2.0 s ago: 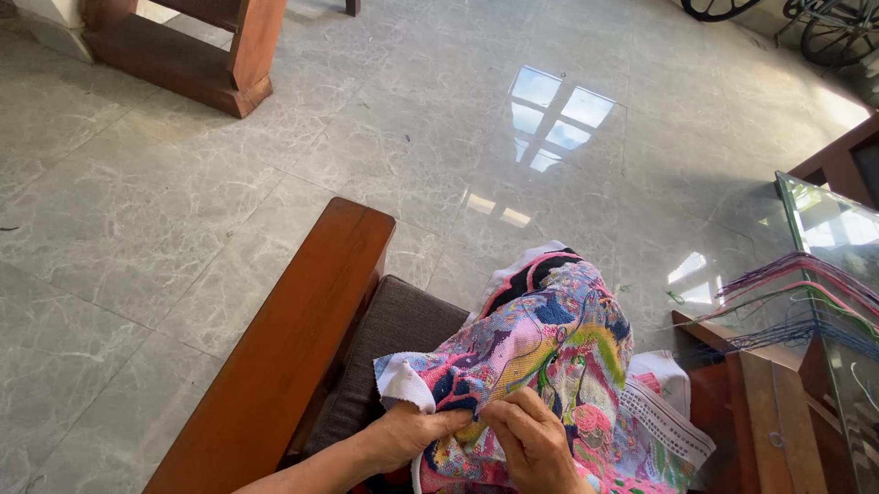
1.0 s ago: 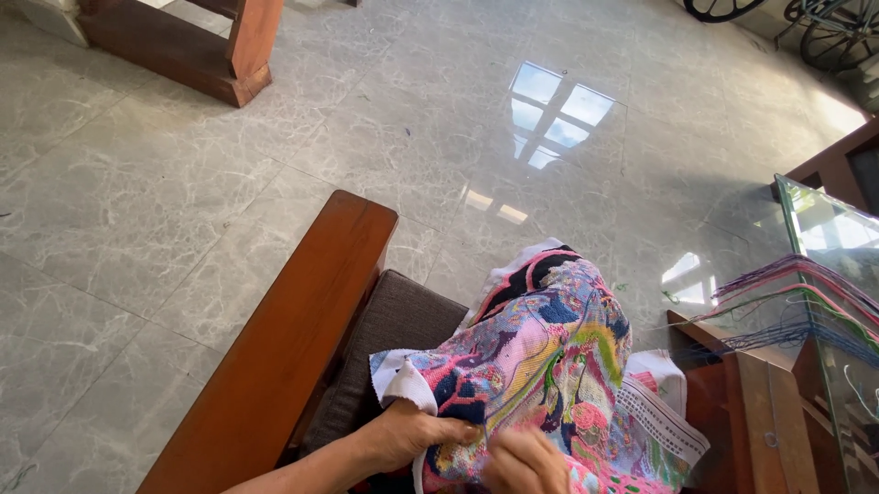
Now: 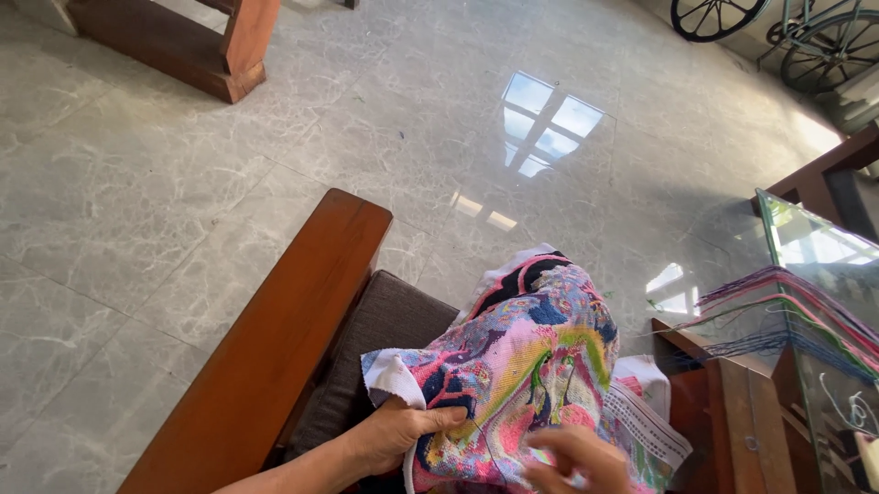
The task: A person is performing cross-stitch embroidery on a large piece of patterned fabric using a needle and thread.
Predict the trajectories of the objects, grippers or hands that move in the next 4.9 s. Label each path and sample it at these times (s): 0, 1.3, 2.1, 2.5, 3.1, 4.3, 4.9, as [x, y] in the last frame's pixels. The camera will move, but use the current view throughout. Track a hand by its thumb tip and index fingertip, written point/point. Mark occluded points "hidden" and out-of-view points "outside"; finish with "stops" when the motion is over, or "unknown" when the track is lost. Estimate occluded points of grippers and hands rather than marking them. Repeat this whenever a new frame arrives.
colorful cross-stitch fabric: [522, 377] [533, 372] [537, 373] [540, 377] [534, 375] [534, 364] [530, 372]
needle with dark blue thread: [522, 442] [471, 418] [472, 419] [473, 412] [466, 412] [470, 391] [471, 382]
left hand: [466, 412]/[466, 410] [468, 411]/[479, 401] [469, 416]/[467, 377] [464, 404]/[462, 373] [456, 411]/[474, 413] [459, 418]/[463, 399] [444, 389]/[453, 379]
right hand: [519, 461]/[525, 445] [475, 425]/[475, 419] [476, 421]/[474, 429] [473, 417]/[471, 415] [463, 422]/[467, 420] [476, 392]/[483, 397] [795, 270]/[785, 259]

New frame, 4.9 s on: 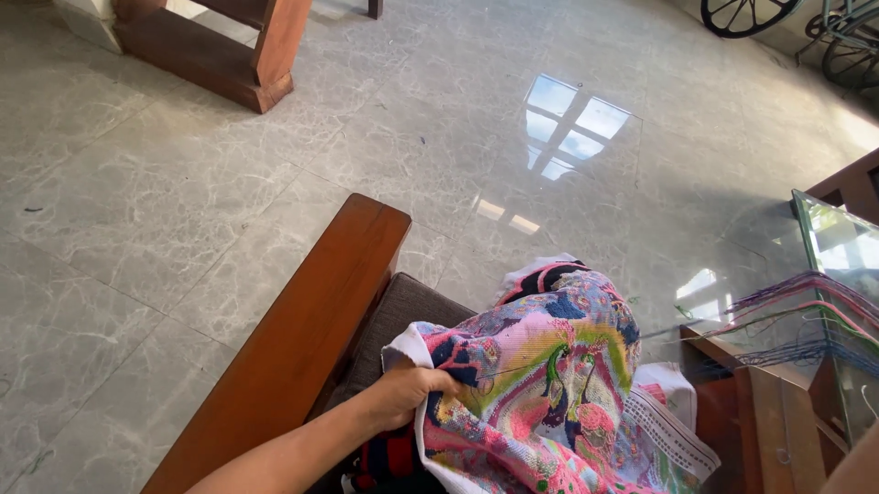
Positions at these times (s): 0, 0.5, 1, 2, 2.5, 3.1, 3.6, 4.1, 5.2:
colorful cross-stitch fabric: [547, 379] [546, 377] [551, 363] [532, 314] [530, 304] stops
needle with dark blue thread: [486, 388] [487, 381] [508, 320] [611, 272] [518, 331] [519, 357] [515, 320] stops
left hand: [460, 394]/[468, 385] [479, 390]/[481, 372] [493, 348]/[499, 335] [508, 325]/[510, 304] [513, 318]/[507, 312] [507, 324]/[499, 304] stops
right hand: [828, 275]/[817, 263] [497, 383]/[494, 378] [515, 340]/[509, 318] [617, 271]/[627, 271] [527, 337]/[521, 331] [555, 388]/[547, 345] [523, 329]/[518, 320] stops

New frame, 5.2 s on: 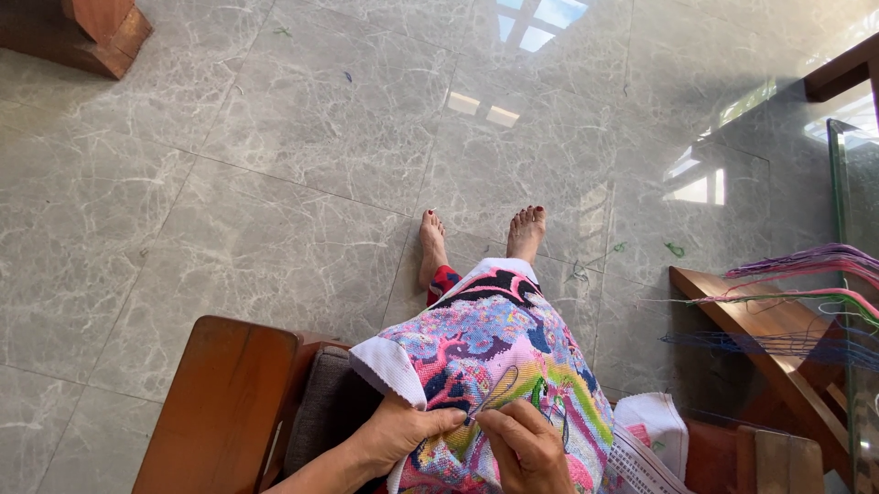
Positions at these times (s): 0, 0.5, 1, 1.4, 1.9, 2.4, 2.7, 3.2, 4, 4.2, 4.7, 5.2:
needle with dark blue thread: [472, 416] [474, 414] [472, 414] [473, 413] [477, 421] [463, 416] [625, 355] [565, 376] [491, 402] [492, 398] [523, 409] [477, 414]
left hand: [467, 412]/[463, 369] [466, 413]/[463, 376] [467, 416]/[463, 368] [468, 416]/[466, 376] [470, 420]/[472, 383] [466, 427]/[469, 381] [464, 409]/[462, 366] [461, 401]/[457, 359] [474, 417]/[459, 356] [473, 416]/[454, 352] [475, 421]/[467, 366] [472, 415]/[463, 365]
right hand: [483, 425]/[478, 418] [480, 423]/[475, 418] [478, 421]/[477, 420] [482, 418]/[479, 420] [486, 422]/[487, 425] [477, 418]/[469, 413] [703, 298]/[677, 322] [699, 273]/[689, 274] [498, 399]/[498, 402] [501, 399]/[506, 407] [536, 411]/[527, 410] [496, 428]/[485, 412]

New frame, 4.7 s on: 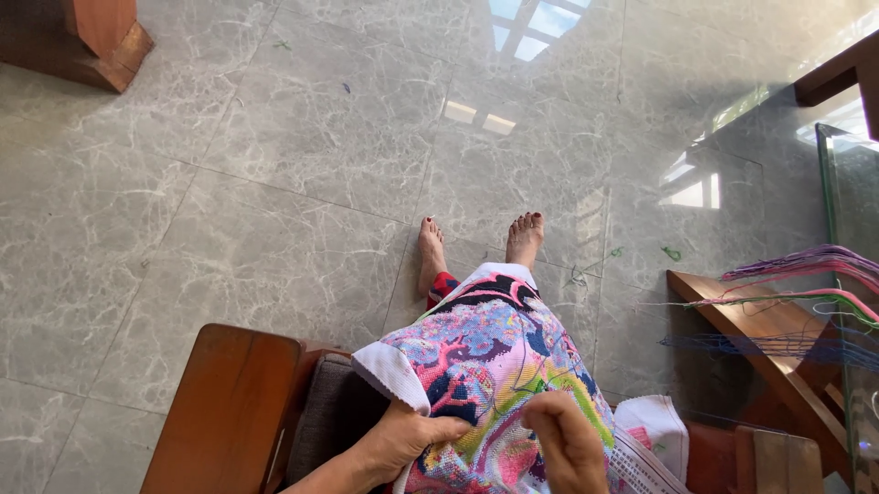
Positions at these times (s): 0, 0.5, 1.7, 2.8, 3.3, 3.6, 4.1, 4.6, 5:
needle with dark blue thread: [521, 412] [475, 418] [478, 410] [485, 393] [479, 421] [481, 419] [498, 355] [763, 126] [476, 392]
right hand: [533, 414]/[525, 413] [494, 432]/[483, 416] [493, 417]/[485, 408] [493, 415]/[486, 403] [502, 429]/[495, 425] [502, 421]/[495, 413] [526, 301]/[526, 318] [702, 179]/[681, 178] [486, 399]/[476, 388]

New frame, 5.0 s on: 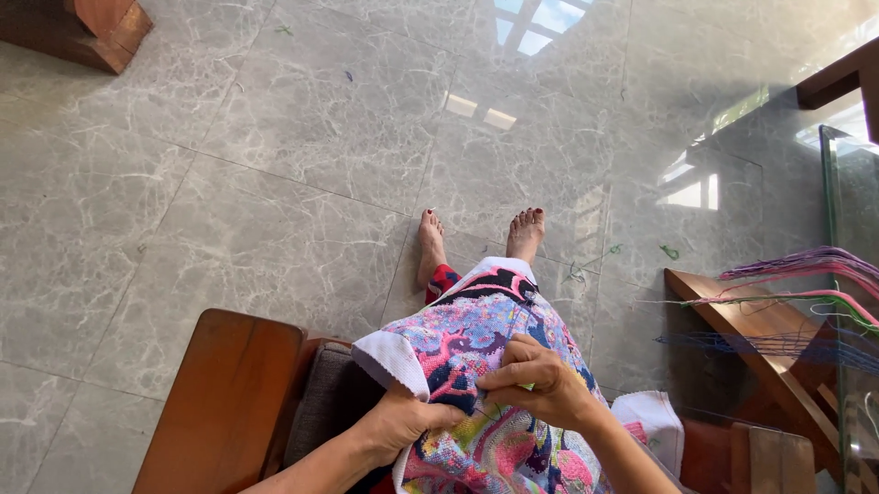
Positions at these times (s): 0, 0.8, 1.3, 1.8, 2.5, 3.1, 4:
needle with dark blue thread: [479, 388] [563, 304] [484, 413] [478, 411] stops
left hand: [468, 418]/[472, 372] [473, 416]/[466, 356] [473, 412]/[456, 357] [472, 408]/[458, 354] [468, 407]/[453, 355] [470, 409]/[456, 357] [469, 414]/[470, 391]
right hand: [488, 395]/[480, 384] [562, 313]/[572, 310] [498, 416]/[496, 412] [486, 419]/[481, 409] stops

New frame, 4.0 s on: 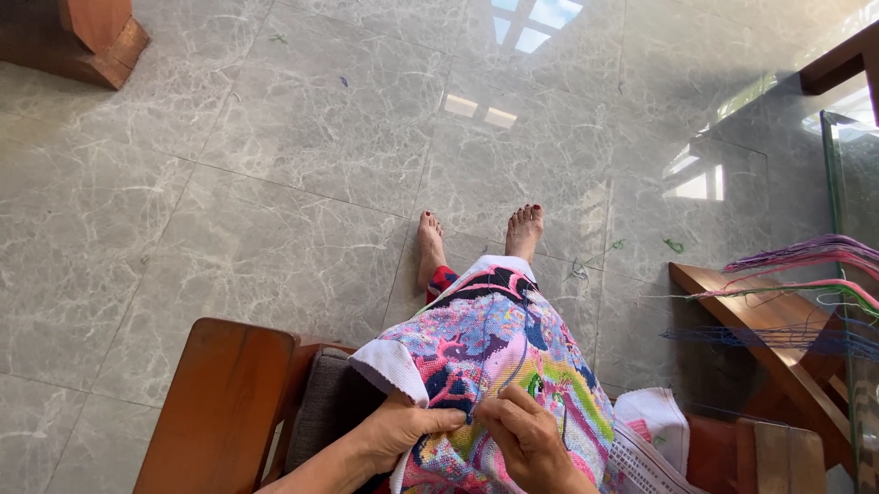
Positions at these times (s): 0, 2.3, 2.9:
needle with dark blue thread: [472, 412] [614, 446] [494, 428]
left hand: [467, 417]/[469, 394] [460, 422]/[455, 382] [472, 429]/[462, 369]
right hand: [485, 416]/[477, 411] outside [505, 433]/[500, 428]

